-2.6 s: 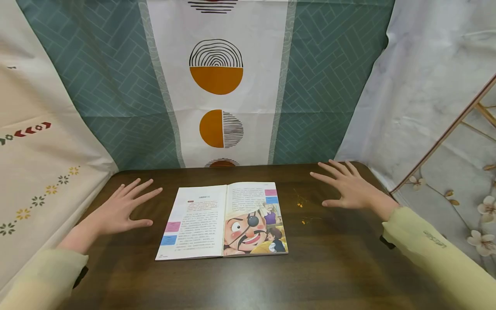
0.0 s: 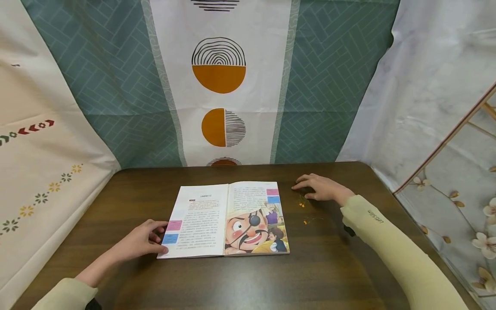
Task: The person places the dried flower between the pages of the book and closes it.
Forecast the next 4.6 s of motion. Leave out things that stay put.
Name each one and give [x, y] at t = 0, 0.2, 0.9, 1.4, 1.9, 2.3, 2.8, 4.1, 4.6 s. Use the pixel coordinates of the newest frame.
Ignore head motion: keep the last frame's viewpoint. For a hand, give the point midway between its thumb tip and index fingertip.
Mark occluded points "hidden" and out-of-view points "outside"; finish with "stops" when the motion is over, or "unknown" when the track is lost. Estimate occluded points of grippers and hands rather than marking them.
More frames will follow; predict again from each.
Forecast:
larger dried yellow flower sprig: [302, 201] [302, 201] [302, 201] [301, 201] [297, 196] [298, 194] [299, 194] [292, 180] [271, 173]
right hand: [297, 193] [297, 193] [304, 193] [306, 194] [307, 194] [309, 193] [310, 194] [303, 180] [282, 173]

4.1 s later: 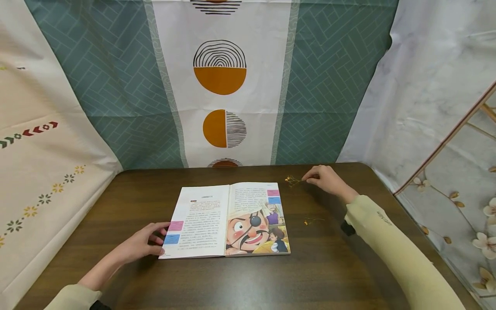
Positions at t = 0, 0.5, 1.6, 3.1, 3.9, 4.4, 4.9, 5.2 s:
larger dried yellow flower sprig: [292, 181] [272, 174] [225, 180] [200, 209] [199, 216] stops
right hand: [303, 181] [283, 173] [235, 178] [207, 200] [205, 205] stops

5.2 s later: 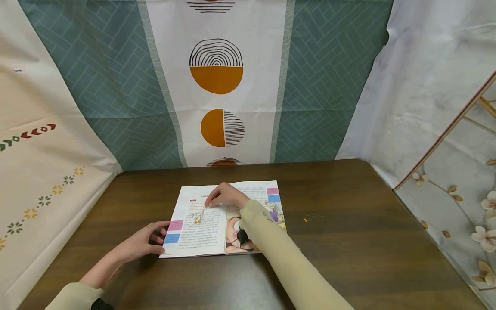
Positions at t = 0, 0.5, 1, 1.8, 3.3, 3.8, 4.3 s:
right hand: [204, 205] [204, 205] [204, 205] [219, 194] [267, 229] [271, 239] [274, 239]

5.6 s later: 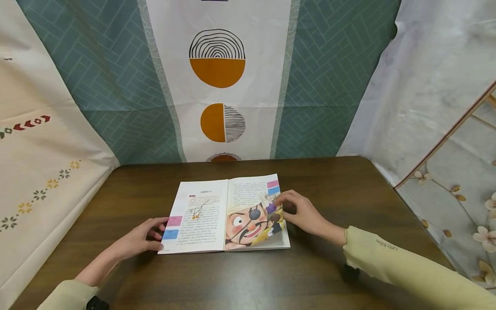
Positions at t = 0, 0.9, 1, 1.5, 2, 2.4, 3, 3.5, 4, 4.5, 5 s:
right hand: [275, 211] [251, 178] [246, 177] [219, 175] [194, 180] [180, 189] [173, 204] [174, 207] [175, 210] stops

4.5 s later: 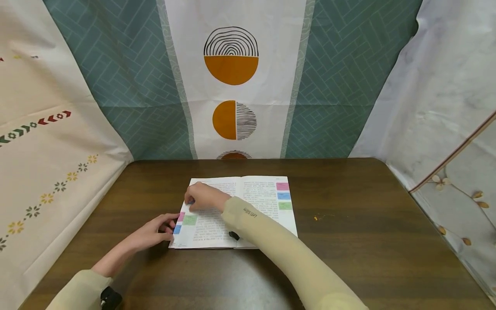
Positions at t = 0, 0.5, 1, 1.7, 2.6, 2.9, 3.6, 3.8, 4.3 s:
smaller dried yellow flower sprig: [318, 218] [318, 218] [318, 218] [318, 218] [318, 218] [318, 218] [318, 218] [318, 218] [328, 224]
right hand: [185, 209] [185, 207] [195, 202] [241, 181] [310, 199] [330, 213] stops

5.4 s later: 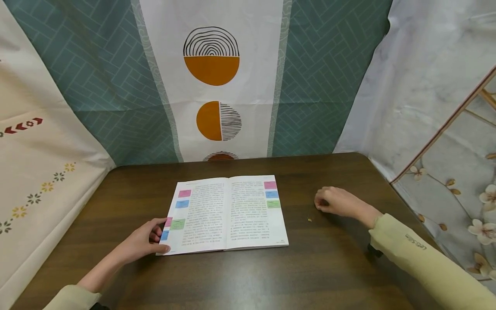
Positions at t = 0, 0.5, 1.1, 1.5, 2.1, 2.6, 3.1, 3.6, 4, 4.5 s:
smaller dried yellow flower sprig: [312, 217] [313, 218] [311, 216] [307, 210] [290, 195] [270, 184] [256, 183] [246, 186] [238, 188] [238, 193]
right hand: [317, 210] [317, 210] [318, 208] [315, 202] [300, 187] [279, 176] [263, 172] [253, 175] [245, 180] [244, 184]

